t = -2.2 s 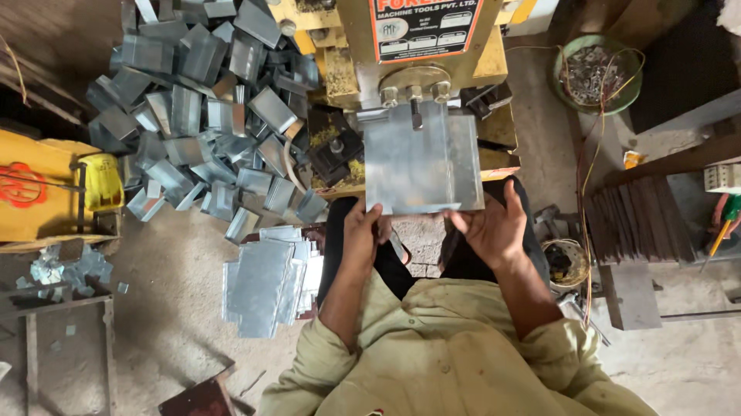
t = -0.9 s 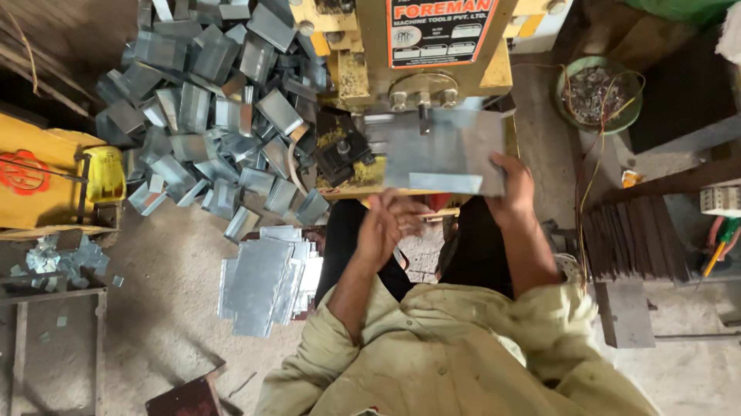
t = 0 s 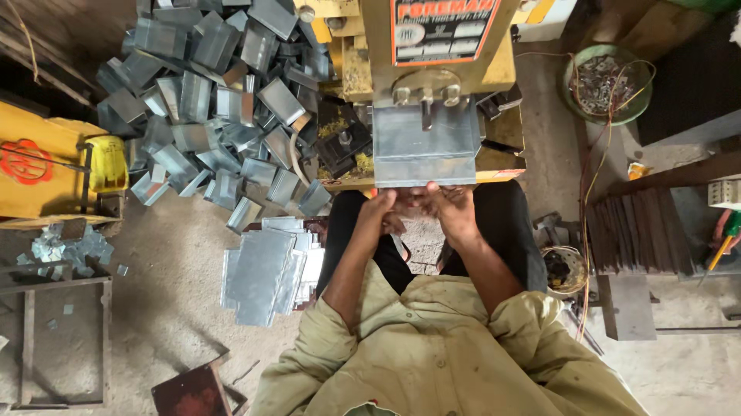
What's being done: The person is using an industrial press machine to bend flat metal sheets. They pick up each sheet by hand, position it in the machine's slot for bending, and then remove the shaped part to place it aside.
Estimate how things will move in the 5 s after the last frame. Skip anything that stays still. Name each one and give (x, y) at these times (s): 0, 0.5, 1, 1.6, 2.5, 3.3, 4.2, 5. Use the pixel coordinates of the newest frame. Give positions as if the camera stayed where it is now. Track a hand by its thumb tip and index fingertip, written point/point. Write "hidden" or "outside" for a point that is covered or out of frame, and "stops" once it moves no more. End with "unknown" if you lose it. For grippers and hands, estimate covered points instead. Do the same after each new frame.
notched metal sheet: (425, 144) (419, 133) (438, 151) (425, 124) (395, 196) hidden hidden hidden
left hand: (390, 191)/(405, 198) (421, 150)/(432, 161) (343, 174)/(380, 160) (388, 160)/(370, 135) (344, 225)/(354, 219) (195, 216)/(194, 198) (257, 306)/(230, 300) (304, 295)/(261, 274)
right hand: (429, 185)/(424, 184) (471, 177)/(441, 187) (486, 164)/(489, 145) (452, 156)/(473, 119) (443, 200)/(459, 175) (390, 251)/(384, 246) (399, 244)/(394, 239) (408, 250)/(405, 241)

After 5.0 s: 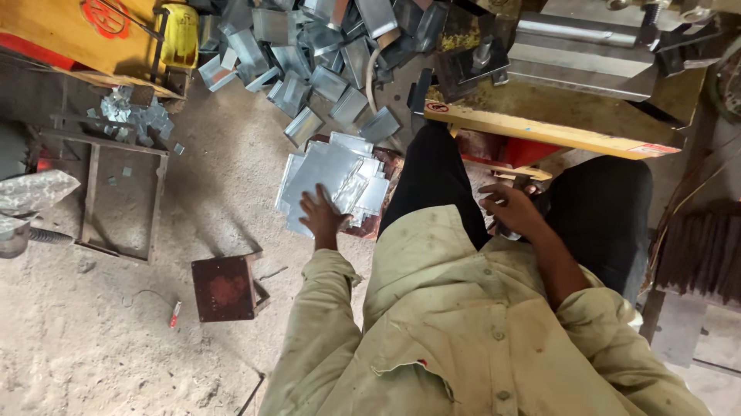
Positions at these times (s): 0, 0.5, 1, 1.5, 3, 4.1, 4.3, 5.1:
notched metal sheet: (321, 183) (322, 177) (313, 183) (463, 117) (587, 92) (579, 102) (578, 100) (588, 82)
left hand: (351, 218)/(316, 185) (323, 227)/(301, 193) (315, 211)/(312, 212) (416, 204)/(421, 192) (474, 110)/(515, 113) (486, 140)/(486, 119) (489, 127)/(495, 113) (485, 108)/(524, 109)
right hand: (482, 204)/(479, 194) (482, 206)/(481, 193) (481, 201)/(478, 191) (528, 225)/(526, 185) (666, 100)/(642, 92) (663, 169)/(597, 149) (685, 147)/(603, 124) (670, 97)/(632, 101)

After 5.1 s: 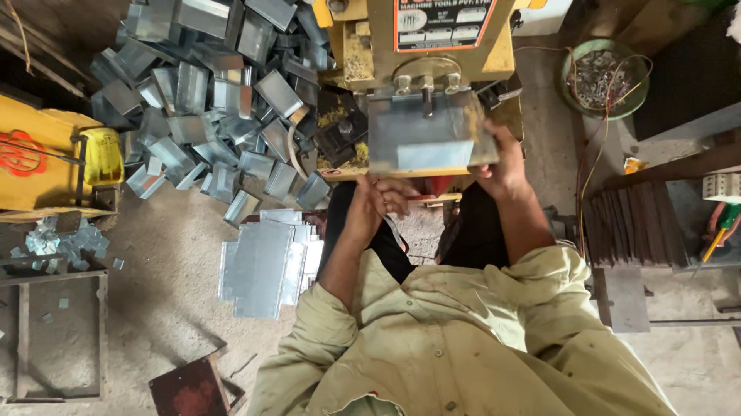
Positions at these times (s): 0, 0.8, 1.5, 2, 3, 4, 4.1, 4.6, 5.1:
notched metal sheet: (430, 134) (426, 134) (425, 119) (423, 170) (436, 115) (500, 146) (494, 176) (296, 231) hidden
left hand: (357, 175)/(396, 164) (400, 194)/(401, 183) (434, 134)/(441, 155) (338, 166)/(382, 163) (406, 150)/(380, 116) (444, 190)/(430, 153) (438, 210)/(421, 168) (279, 255)/(268, 234) (196, 139)/(150, 118)
right hand: (497, 126)/(474, 135) (439, 176)/(430, 177) (478, 164)/(452, 172) (489, 155)/(471, 134) (454, 139)/(483, 108) (531, 175)/(523, 155) (518, 184)/(496, 169) (425, 237)/(417, 235) (433, 240)/(427, 239)

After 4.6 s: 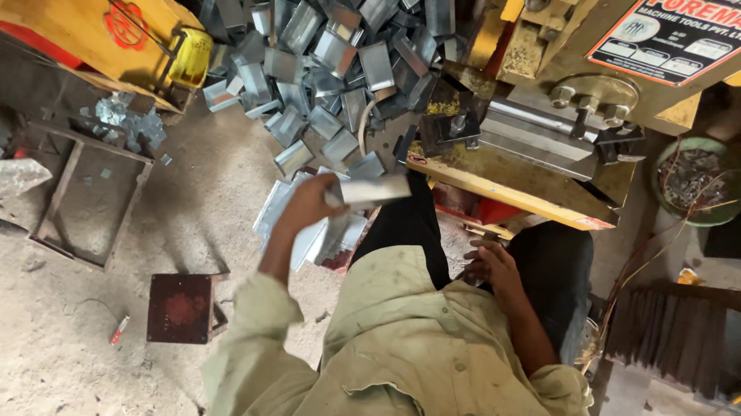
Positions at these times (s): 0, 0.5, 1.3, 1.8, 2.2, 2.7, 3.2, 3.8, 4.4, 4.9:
notched metal sheet: (289, 222) (289, 222) (289, 222) (307, 217) (304, 206) (346, 222) (520, 186) (523, 169) (529, 168) (516, 192)
left hand: (344, 207)/(342, 184) (311, 69)/(284, 33) (293, 253)/(278, 262) (290, 246)/(275, 260) (280, 208)/(277, 212) (360, 216)/(356, 219) (499, 267)/(532, 238) (468, 178)/(470, 153) (443, 157)/(475, 172) (493, 215)/(490, 197)
right hand: (483, 248)/(474, 244) (488, 254)/(481, 252) (478, 251)/(470, 250) (482, 249)/(475, 248) (476, 250)/(469, 248) (476, 251)/(456, 248) (546, 229)/(546, 209) (564, 206)/(582, 184) (599, 185)/(573, 173) (534, 286)/(515, 278)

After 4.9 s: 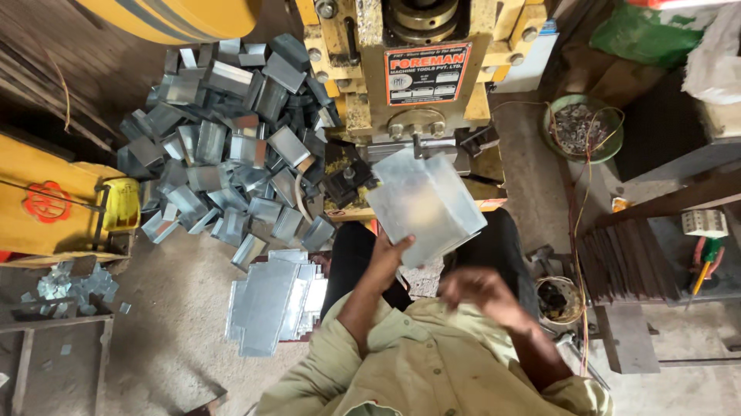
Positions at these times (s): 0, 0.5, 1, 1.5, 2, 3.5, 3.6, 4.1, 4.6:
notched metal sheet: (424, 206) (426, 186) (425, 192) (427, 182) (425, 187) (432, 200) (421, 177) (423, 167) (431, 171)
left hand: (412, 233)/(407, 217) (386, 224)/(390, 227) (369, 215)/(385, 221) (370, 210)/(408, 221) (391, 222)/(390, 216) (361, 213)/(385, 207) (387, 217)/(376, 196) (390, 197)/(373, 181) (396, 210)/(375, 181)
right hand: (463, 281)/(449, 280) (489, 209)/(458, 214) (503, 191)/(457, 199) (482, 183)/(472, 187) (432, 224)/(419, 223) (469, 204)/(472, 184) (450, 208)/(468, 178) (445, 194)/(467, 167) (464, 194)/(469, 174)

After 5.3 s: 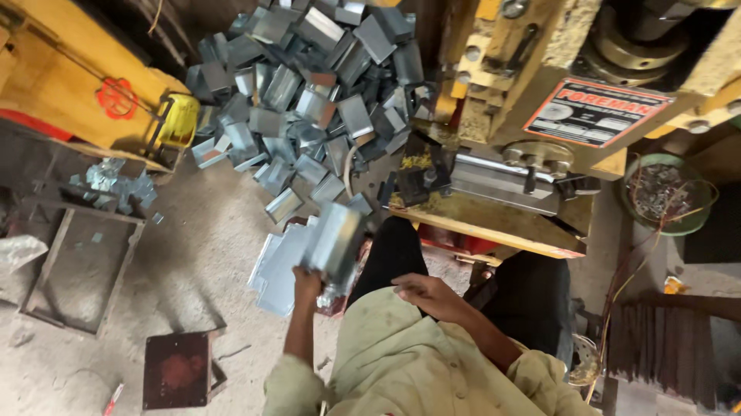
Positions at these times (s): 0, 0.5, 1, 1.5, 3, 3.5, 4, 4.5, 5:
notched metal sheet: (281, 268) (281, 268) (281, 268) (301, 274) (498, 229) (515, 217) (516, 232) (499, 234) (489, 219)
left hand: (317, 264)/(306, 263) (294, 219)/(276, 202) (302, 335)/(275, 303) (295, 316)/(281, 299) (445, 241)/(451, 236) (432, 223)/(452, 228) (465, 262)/(478, 245) (455, 247)/(457, 240) (424, 220)/(447, 242)
right hand: (405, 292)/(398, 278) (415, 292)/(408, 289) (416, 307)/(411, 302) (420, 299)/(415, 295) (546, 268)/(556, 243) (594, 247)/(563, 232) (524, 307)/(507, 287) (558, 265)/(534, 266) (578, 253)/(533, 245)

